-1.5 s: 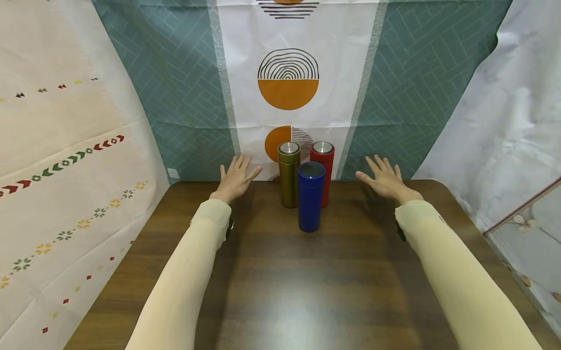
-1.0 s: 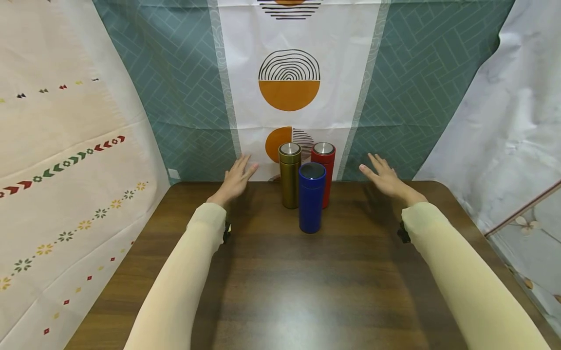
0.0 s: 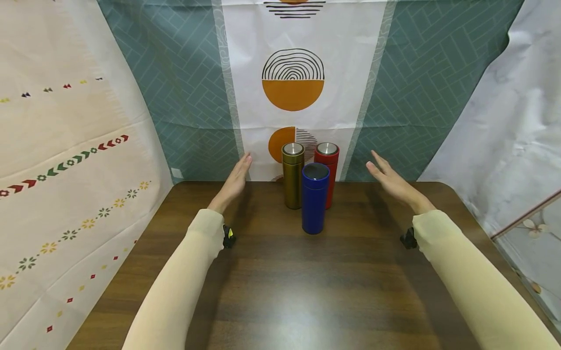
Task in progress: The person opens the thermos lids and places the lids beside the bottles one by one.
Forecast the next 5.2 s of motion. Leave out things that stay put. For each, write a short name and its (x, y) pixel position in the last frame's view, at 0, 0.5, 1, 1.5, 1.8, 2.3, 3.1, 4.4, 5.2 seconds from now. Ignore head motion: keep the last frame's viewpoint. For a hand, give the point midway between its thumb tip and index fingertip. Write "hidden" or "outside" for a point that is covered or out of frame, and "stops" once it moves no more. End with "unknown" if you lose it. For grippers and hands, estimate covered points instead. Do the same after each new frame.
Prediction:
blue thermos bottle: (314, 208) (314, 208) (314, 208) (314, 208) (314, 208) (314, 208) (314, 208) (314, 209) (316, 227)
blue thermos lid with black top: (316, 176) (316, 176) (316, 176) (316, 176) (316, 176) (316, 176) (316, 176) (316, 177) (318, 193)
left hand: (246, 154) (250, 158) (255, 160) (260, 164) (263, 167) (271, 171) (284, 170) (299, 167) (305, 179)
right hand: (369, 157) (367, 160) (360, 165) (352, 173) (348, 175) (340, 179) (325, 189) (312, 192) (314, 209)

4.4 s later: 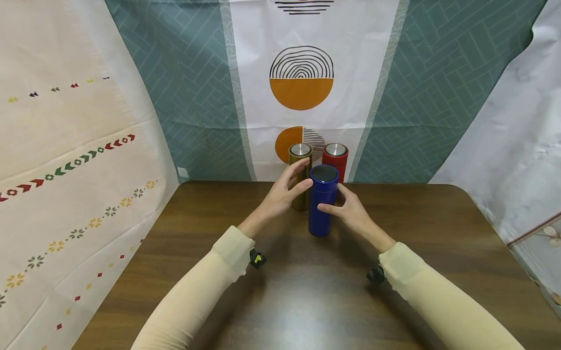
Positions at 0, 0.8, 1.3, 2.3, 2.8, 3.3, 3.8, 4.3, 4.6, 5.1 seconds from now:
blue thermos bottle: (322, 211) (323, 229) (321, 236) stops
blue thermos lid with black top: (324, 178) (326, 195) (323, 201) stops
left hand: (307, 168) (313, 181) (319, 190) (323, 201) stops
right hand: (320, 194) (321, 211) (319, 217) (319, 221) (319, 220) (318, 220) (319, 223) stops

